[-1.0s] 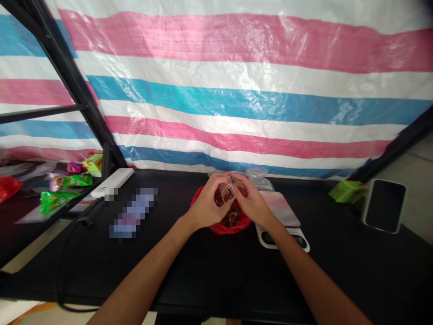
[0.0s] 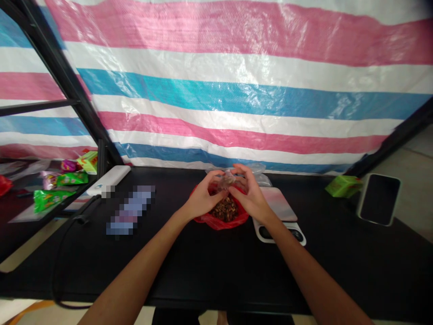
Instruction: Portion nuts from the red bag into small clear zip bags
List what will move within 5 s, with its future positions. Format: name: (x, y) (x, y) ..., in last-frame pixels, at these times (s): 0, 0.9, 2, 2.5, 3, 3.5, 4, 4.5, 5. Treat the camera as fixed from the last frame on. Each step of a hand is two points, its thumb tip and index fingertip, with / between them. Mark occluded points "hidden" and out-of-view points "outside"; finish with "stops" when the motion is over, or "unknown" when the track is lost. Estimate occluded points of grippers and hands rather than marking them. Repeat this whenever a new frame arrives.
red plastic bag of nuts: (222, 210) (222, 210) (222, 210) (220, 201) (218, 201) (227, 198) (225, 200) stops
small clear zip bag: (229, 181) (230, 183) (199, 174) stops
left hand: (230, 193)/(226, 176) (231, 198)/(230, 174) (193, 168)/(191, 172) (206, 191)/(206, 184) (201, 179)/(199, 168) (237, 210)/(237, 205) (231, 200)/(234, 191) (231, 204)/(231, 198) (223, 199)/(225, 190)
right hand: (229, 187)/(234, 168) (231, 184)/(239, 164) (235, 188)/(233, 183) (243, 186)/(236, 179) (238, 194)/(234, 191) (241, 182)/(236, 182) (242, 177)/(239, 180) (246, 193)/(235, 194) (245, 194)/(246, 204)

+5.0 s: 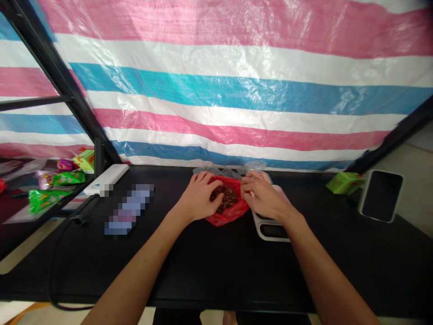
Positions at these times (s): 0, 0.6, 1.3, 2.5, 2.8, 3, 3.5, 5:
red plastic bag of nuts: (227, 200) (220, 206) (211, 213) (211, 213) (211, 213) (211, 213) (211, 213) (205, 215)
small clear zip bag: (199, 171) (199, 171) (199, 171) (209, 176) (192, 169) (185, 167) (193, 182) (191, 184)
small clear plastic scoop cup: hidden hidden hidden hidden hidden (249, 184) (220, 196) (221, 202)
left hand: (223, 197)/(225, 188) (208, 228)/(217, 186) (207, 183)/(207, 178) (218, 181)/(218, 166) (207, 165)/(206, 167) (201, 162)/(196, 166) (204, 182)/(196, 184) (209, 185)/(201, 193)
right hand: (246, 192)/(246, 203) (227, 213)/(219, 190) (246, 181)/(243, 176) (225, 193)/(216, 184) (244, 180)/(240, 172) (246, 186)/(244, 186) (221, 202)/(214, 190) (218, 209)/(217, 201)

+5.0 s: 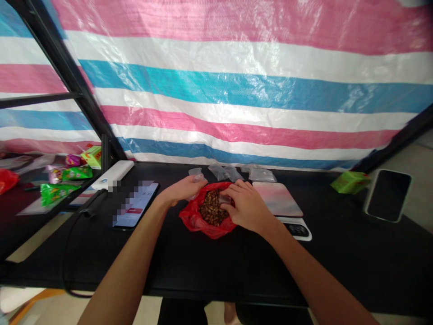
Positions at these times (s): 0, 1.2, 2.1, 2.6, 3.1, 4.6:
small clear zip bag: (198, 179) (212, 180) (216, 184) (206, 176) (208, 185) (202, 173)
small clear plastic scoop cup: (225, 199) (226, 178) (224, 182) (229, 182) (232, 191) (229, 192)
left hand: (214, 182)/(206, 189) (212, 185)/(217, 175) (228, 191)/(228, 180) (219, 179)/(215, 178) (218, 190)/(211, 190) (214, 172)/(209, 175)
right hand: (222, 205)/(221, 198) (228, 185)/(227, 173) (227, 187)/(224, 178) (233, 185)/(228, 176) (232, 194)/(230, 188) (227, 196)/(223, 189)

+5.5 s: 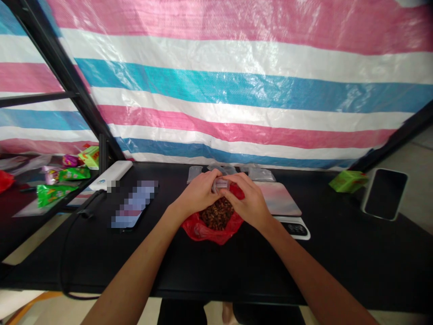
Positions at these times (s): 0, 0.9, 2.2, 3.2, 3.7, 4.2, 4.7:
small clear zip bag: (216, 185) (199, 176) (204, 179) (214, 188) (197, 172) (213, 187) (208, 186)
small clear plastic scoop cup: (222, 185) (222, 197) (222, 181) (222, 186) (222, 191) (225, 196) hidden
left hand: (225, 192)/(223, 185) (214, 179)/(208, 179) (217, 183)/(214, 182) (228, 194)/(228, 185) (214, 176)/(206, 167) (220, 171)/(220, 173) (209, 163)/(214, 168)
right hand: (224, 190)/(221, 180) (229, 200)/(219, 197) (226, 187)/(224, 176) (228, 189)/(220, 180) (225, 195)/(221, 186) (217, 200)/(216, 186) (224, 191)/(221, 192)

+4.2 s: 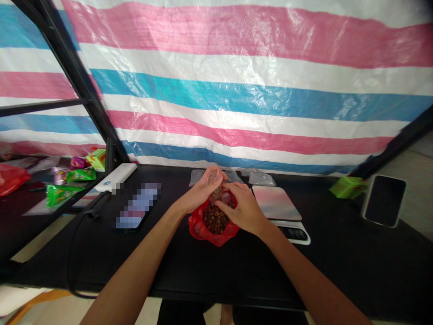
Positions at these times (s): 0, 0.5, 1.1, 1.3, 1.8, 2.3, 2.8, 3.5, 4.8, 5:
small clear zip bag: (216, 187) (212, 185) (222, 182) (229, 185) (275, 203) (280, 208) (280, 208) (280, 208) (277, 208) (270, 204)
left hand: (222, 174)/(222, 175) (212, 166)/(216, 171) (230, 198)/(225, 173) (235, 200)/(230, 172) (223, 181)/(224, 174) (217, 174)/(222, 176) (209, 169)/(215, 171) (207, 172)/(211, 176) (208, 177)/(210, 183) (220, 179)/(219, 180)
right hand: (218, 202)/(218, 188) (225, 193)/(222, 194) (228, 194)/(222, 185) (236, 187)/(231, 187) (275, 185)/(275, 191) (293, 177)/(278, 183) (293, 178)/(278, 189) (281, 183)/(276, 187) (263, 209)/(258, 197) (263, 194)/(262, 185)

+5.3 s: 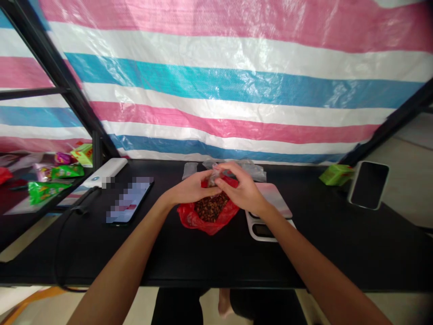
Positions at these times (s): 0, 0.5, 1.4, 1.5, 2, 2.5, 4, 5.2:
small clear zip bag: (214, 178) (202, 181) (202, 171) (200, 172) (210, 181) (211, 183) (220, 179) (272, 202)
small clear plastic scoop cup: (218, 190) (219, 190) (218, 186) (221, 183) (222, 179) (221, 181) hidden (223, 189)
left hand: (223, 190)/(227, 180) (205, 191)/(204, 186) (212, 178)/(208, 174) (211, 179)/(207, 173) (217, 185)/(216, 182) (223, 189)/(225, 179) (219, 170)/(223, 171) (193, 163)/(197, 165)
right hand: (219, 179)/(217, 169) (219, 194)/(214, 188) (220, 189)/(214, 179) (222, 185)/(218, 176) (220, 185)/(219, 175) (222, 187)/(219, 169) (214, 189)/(216, 173) (292, 185)/(278, 189)

